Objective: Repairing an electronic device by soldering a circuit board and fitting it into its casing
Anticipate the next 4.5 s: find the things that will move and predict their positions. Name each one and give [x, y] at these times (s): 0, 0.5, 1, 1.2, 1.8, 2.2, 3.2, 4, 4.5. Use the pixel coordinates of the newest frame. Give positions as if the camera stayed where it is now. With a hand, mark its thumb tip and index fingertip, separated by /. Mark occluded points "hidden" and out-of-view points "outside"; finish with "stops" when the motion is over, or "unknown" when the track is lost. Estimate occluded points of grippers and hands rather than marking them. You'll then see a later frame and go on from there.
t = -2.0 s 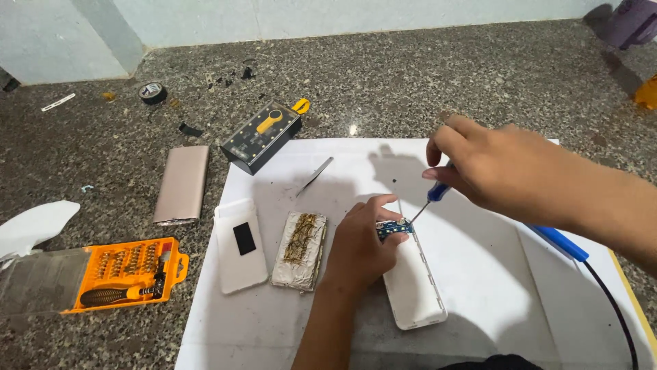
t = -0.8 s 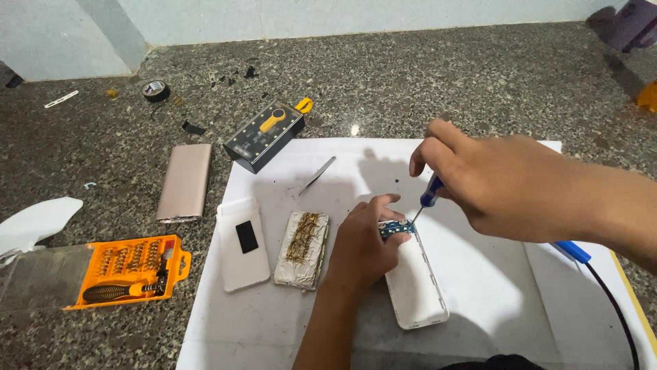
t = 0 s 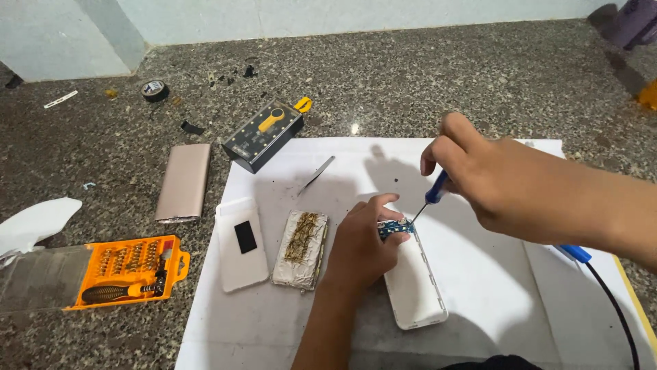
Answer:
right hand: [476, 188]/[435, 171] [448, 189]/[437, 180] [442, 188]/[442, 169] [439, 174]/[439, 173] [422, 186]/[443, 162] [424, 193]/[416, 164] [436, 188]/[426, 168] [415, 191]/[436, 171] [442, 196]/[425, 170]

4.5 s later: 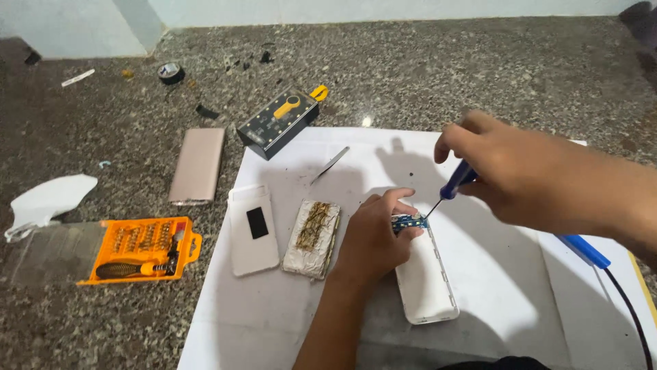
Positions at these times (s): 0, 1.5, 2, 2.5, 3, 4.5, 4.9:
blue-handled screwdriver: [451, 188] [455, 179] [453, 181] [455, 179] [473, 174] [466, 173] [473, 175]
right hand: [461, 192]/[445, 165] [448, 182]/[456, 143] [443, 181]/[447, 158] [430, 167]/[460, 151] [497, 145]/[475, 143] [493, 137]/[494, 139] [497, 136]/[497, 140]

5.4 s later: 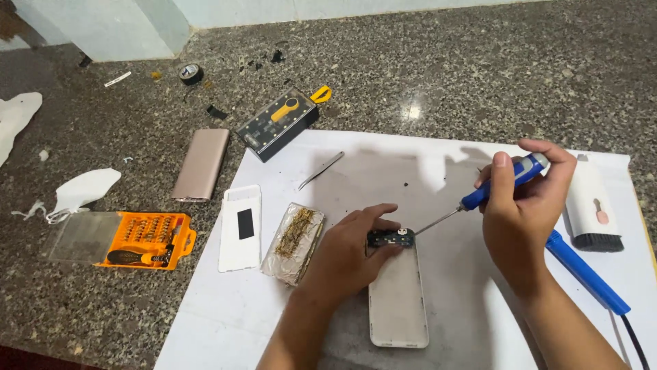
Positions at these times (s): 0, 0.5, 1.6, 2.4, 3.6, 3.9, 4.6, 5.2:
blue-handled screwdriver: [477, 197] [469, 204] [429, 197] [459, 159] [450, 167] [452, 165] [450, 167] [457, 166]
foil-wrapped battery pack: [294, 244] [294, 244] [294, 244] [294, 244] [351, 276] [369, 295] [377, 302] [384, 299]
left hand: [399, 248]/[395, 208] [399, 248]/[395, 208] [394, 249]/[391, 204] [338, 229]/[328, 199] [351, 278]/[333, 255] [369, 278]/[351, 245] [366, 264]/[374, 258] [361, 270]/[363, 246]
right hand: [503, 157]/[522, 147] [481, 170]/[507, 159] [389, 205]/[427, 177] [460, 171]/[495, 194] [446, 174]/[463, 175] [452, 172]/[463, 172] [449, 173]/[459, 175] [461, 170]/[465, 168]

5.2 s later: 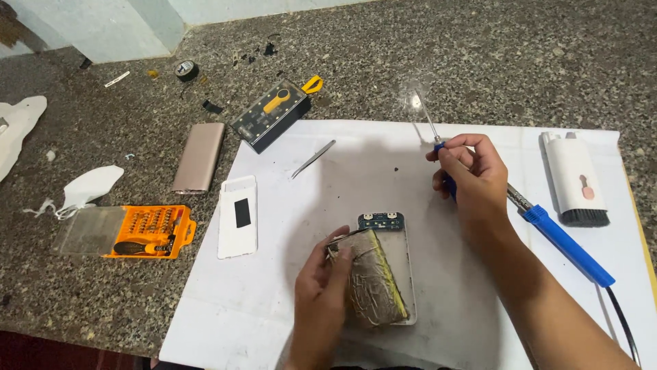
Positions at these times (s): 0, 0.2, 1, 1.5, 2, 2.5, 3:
foil-wrapped battery pack: [370, 277] [345, 280] [328, 317] [327, 330] [333, 329] [324, 327] [318, 325]
left hand: [347, 250]/[351, 228] [314, 245]/[332, 237] [297, 285]/[353, 269] [298, 302]/[329, 286] [310, 297]/[309, 277] [302, 291]/[316, 276] [289, 290]/[302, 269]

